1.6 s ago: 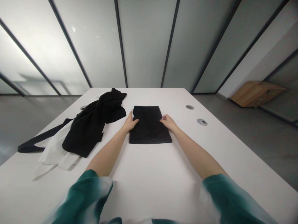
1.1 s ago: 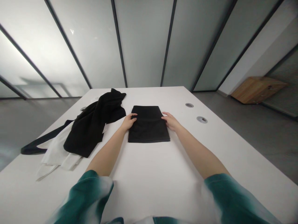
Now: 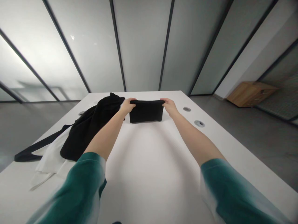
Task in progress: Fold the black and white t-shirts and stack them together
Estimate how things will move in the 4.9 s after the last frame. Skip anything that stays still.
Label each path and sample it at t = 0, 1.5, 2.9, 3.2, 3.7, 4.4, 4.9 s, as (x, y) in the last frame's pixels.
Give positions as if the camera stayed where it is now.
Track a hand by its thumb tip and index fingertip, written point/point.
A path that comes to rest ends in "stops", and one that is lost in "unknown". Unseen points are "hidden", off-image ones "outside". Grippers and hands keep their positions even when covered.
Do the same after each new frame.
plain black folded t-shirt: (147, 111) (148, 122) (148, 123) (149, 122) (183, 113) (196, 115) (196, 116)
left hand: (135, 106)/(137, 100) (138, 124)/(138, 118) (134, 123)/(133, 115) (135, 124)/(133, 116) (135, 124)/(133, 117) (135, 124)/(133, 118) (137, 126)/(135, 120)
right hand: (162, 106)/(158, 100) (159, 121)/(157, 117) (152, 122)/(152, 121) (142, 131)/(145, 123) (180, 120)/(179, 116) (190, 121)/(192, 117) (163, 121)/(162, 117)

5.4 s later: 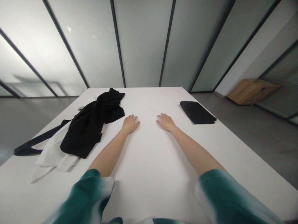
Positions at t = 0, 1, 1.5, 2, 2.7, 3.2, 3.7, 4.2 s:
black t-shirt with pink lettering: (91, 122) (91, 122) (92, 121) (115, 120) (149, 119) (150, 116) (150, 117) (155, 114)
left hand: (139, 122)/(137, 117) (113, 108)/(108, 102) (104, 114)/(100, 111) unknown
right hand: (157, 121)/(157, 116) (161, 120)/(160, 119) (161, 120)/(160, 119) (162, 119)/(159, 118) (160, 117)/(161, 112) (169, 116)/(172, 114) (150, 125)/(150, 117) (168, 109)/(163, 111)

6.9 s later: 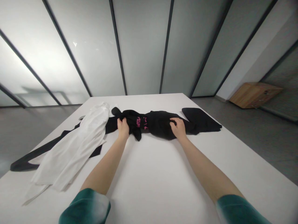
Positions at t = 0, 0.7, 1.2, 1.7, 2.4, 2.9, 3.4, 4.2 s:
black t-shirt with pink lettering: (155, 123) (152, 124) (149, 125) (153, 118) (152, 122) (157, 107) (152, 106) (149, 116)
left hand: (123, 118)/(124, 117) (136, 118)/(132, 108) (148, 118)/(149, 116) (143, 104)/(146, 104) (124, 116)/(124, 116) (120, 89)/(120, 95) (137, 93)/(133, 83) (135, 125)/(135, 123)
right hand: (171, 122)/(168, 120) (168, 113)/(167, 112) (153, 131)/(157, 114) unknown

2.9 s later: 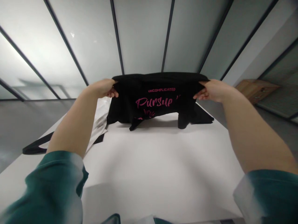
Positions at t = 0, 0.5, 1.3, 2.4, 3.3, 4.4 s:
black t-shirt with pink lettering: (156, 100) (151, 99) (148, 109) (150, 118) (151, 124) (146, 143)
left hand: (121, 82)/(121, 88) (137, 86)/(134, 77) (135, 116)/(135, 115) unknown
right hand: (195, 81)/(192, 89) (168, 82)/(174, 68) (174, 113)/(172, 111) (177, 107)/(176, 113) (183, 124)/(186, 123) (167, 130)/(166, 120)

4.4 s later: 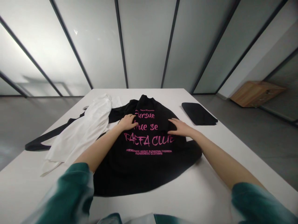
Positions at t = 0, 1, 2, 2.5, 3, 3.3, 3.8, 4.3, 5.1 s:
left hand: (138, 123)/(135, 116) (123, 110)/(122, 107) (118, 103)/(116, 98) (143, 121)/(141, 117) (143, 122)/(141, 118) (143, 121)/(141, 118) (143, 121)/(141, 118) (143, 121)/(141, 117) (144, 121)/(141, 115)
right hand: (168, 130)/(168, 120) (189, 106)/(194, 103) (199, 111)/(202, 111) (200, 104)/(199, 102) (154, 115)/(155, 113) (163, 115)/(161, 113) (187, 142)/(192, 146) (219, 144)/(216, 143) (164, 119)/(166, 114)

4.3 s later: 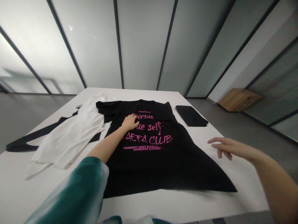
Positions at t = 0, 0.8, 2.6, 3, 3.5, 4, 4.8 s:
right hand: (210, 144)/(207, 143) (159, 120)/(161, 116) (163, 121)/(162, 119) (163, 121)/(162, 119) (163, 121)/(162, 119) (163, 121)/(162, 119) (160, 119)/(164, 115)

